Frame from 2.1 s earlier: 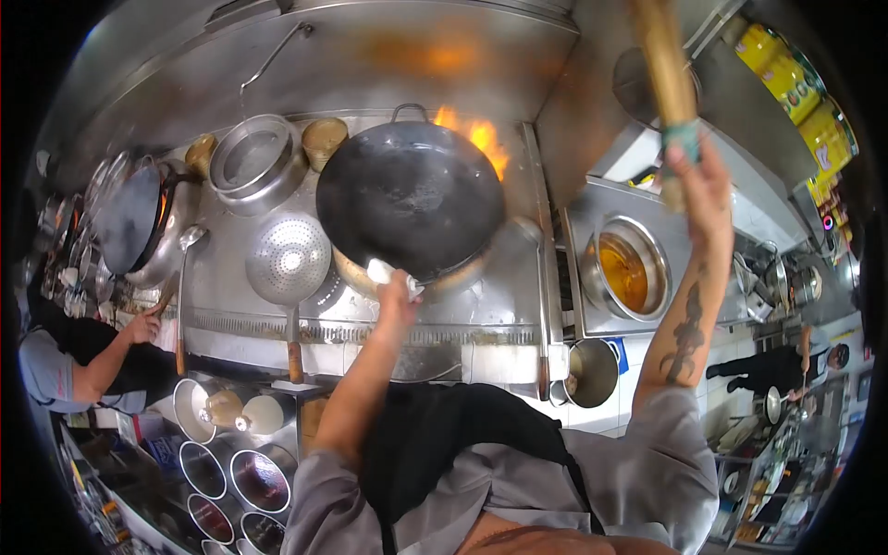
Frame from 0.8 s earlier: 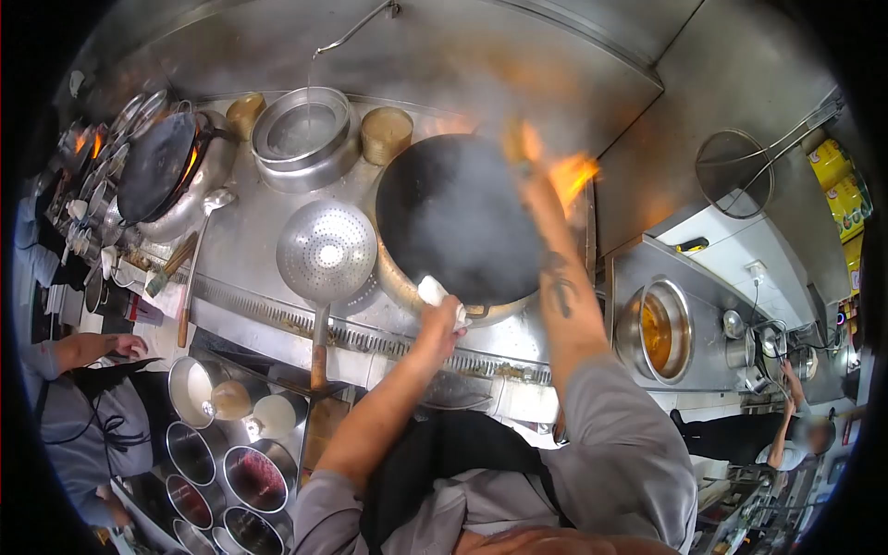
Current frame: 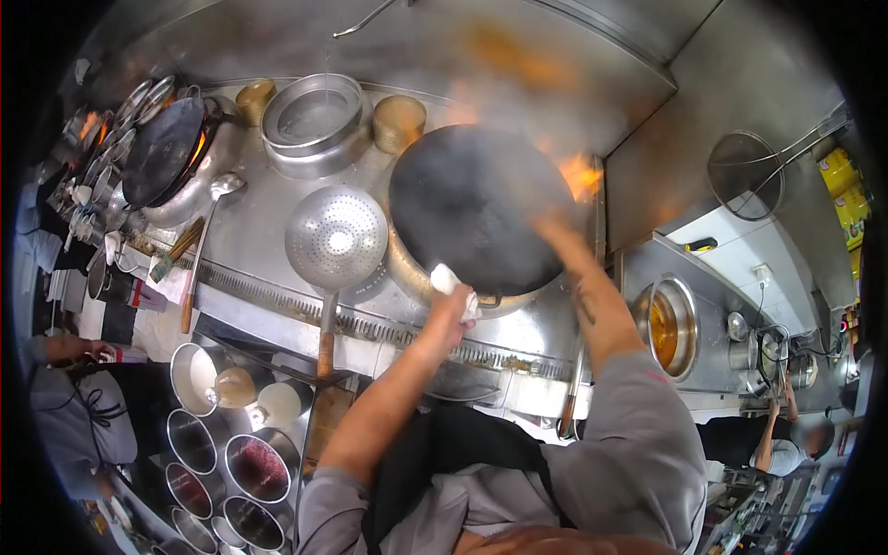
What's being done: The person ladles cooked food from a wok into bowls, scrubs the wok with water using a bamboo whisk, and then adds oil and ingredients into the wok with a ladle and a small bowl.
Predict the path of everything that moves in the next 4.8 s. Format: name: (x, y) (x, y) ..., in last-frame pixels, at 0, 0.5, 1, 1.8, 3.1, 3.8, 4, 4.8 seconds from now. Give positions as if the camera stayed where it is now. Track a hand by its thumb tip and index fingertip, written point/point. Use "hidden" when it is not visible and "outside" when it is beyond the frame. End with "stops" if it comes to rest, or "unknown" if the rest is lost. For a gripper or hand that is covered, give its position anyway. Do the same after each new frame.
bamboo whisk: (524, 194) hidden hidden (450, 204) (579, 201) (573, 168) (495, 174) (564, 324)
white cloth: (450, 283) (390, 330) (363, 358) stops
left hand: (469, 287)/(467, 286) (406, 329)/(397, 321) (373, 361)/(343, 333) (476, 343)/(477, 300) (481, 351)/(490, 304) (483, 355)/(490, 301) (483, 357)/(491, 303) (397, 354)/(377, 317)
right hand: (519, 207)/(525, 194) (539, 192)/(542, 185) (557, 216)/(562, 211) (474, 225)/(476, 213) (580, 236)/(586, 226) (574, 195)/(585, 192) (506, 197)/(510, 194) (566, 350)/(571, 342)

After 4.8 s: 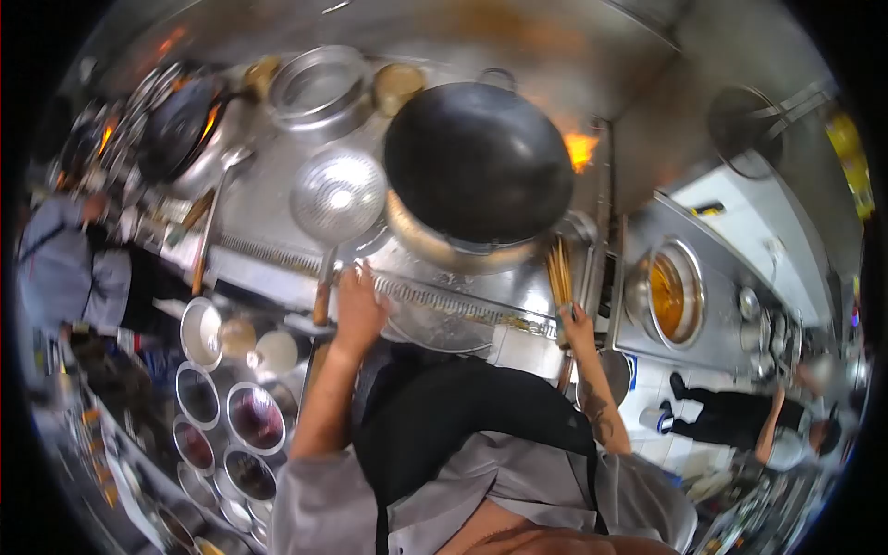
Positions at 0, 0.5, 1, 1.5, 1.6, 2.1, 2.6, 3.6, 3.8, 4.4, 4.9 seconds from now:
bamboo whisk: (562, 282) (557, 290) (553, 298) stops
perforated steel skimmer: (337, 197) (332, 201) (330, 181) stops
long steel ladle: (586, 284) (600, 267) (614, 247) (612, 252) (616, 239) (529, 217) (529, 206) (695, 322) (699, 354) (679, 364) (702, 356)
left hand: (385, 299)/(365, 263) (333, 308)/(327, 288) (321, 287)/(316, 273) (321, 291)/(315, 276) (317, 299)/(313, 279) (389, 431)/(385, 426) (415, 480)/(413, 481) (519, 398)/(516, 374) (517, 397)/(517, 372) (509, 391)/(511, 368) (471, 373)/(468, 361)
right hand: (562, 308)/(569, 301) (576, 302)/(583, 294) (599, 299)/(602, 298) (593, 317)/(600, 311) (586, 316)/(594, 300) (536, 280)/(537, 285) (534, 266)/(537, 272) (667, 390)/(670, 377) (674, 412)/(677, 400) (673, 419)/(671, 410) (698, 418)/(692, 403)

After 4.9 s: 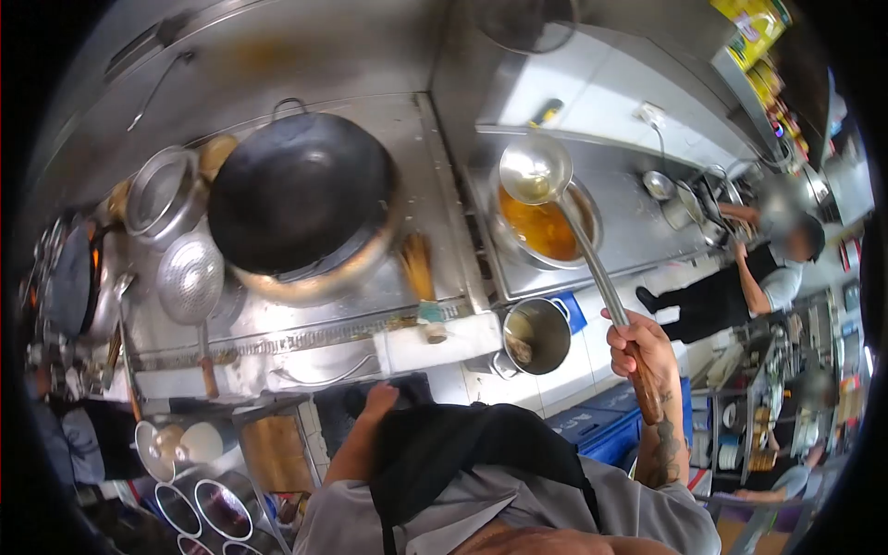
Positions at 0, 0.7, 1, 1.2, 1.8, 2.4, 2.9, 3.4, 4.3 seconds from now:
long steel ladle: (588, 257) (322, 226) (313, 255) (331, 257) (266, 199) (282, 289) (338, 199) (378, 223) (329, 239)
small steel ingredient bowl: outside outside outside outside outside outside outside (180, 403) (262, 188)
left hand: (394, 390)/(388, 380) (322, 413)/(318, 410) (318, 440)/(313, 441) (331, 463)/(322, 459) outside outside outside (196, 464)/(204, 463) (248, 209)/(247, 207)
right hand: (621, 327)/(605, 315) (376, 282)/(369, 275) (373, 300)/(366, 292) (375, 302)/(369, 290) (358, 307)/(355, 296) (342, 366)/(337, 353) (382, 260)/(375, 247) (425, 289)/(415, 280) (341, 274)/(340, 280)

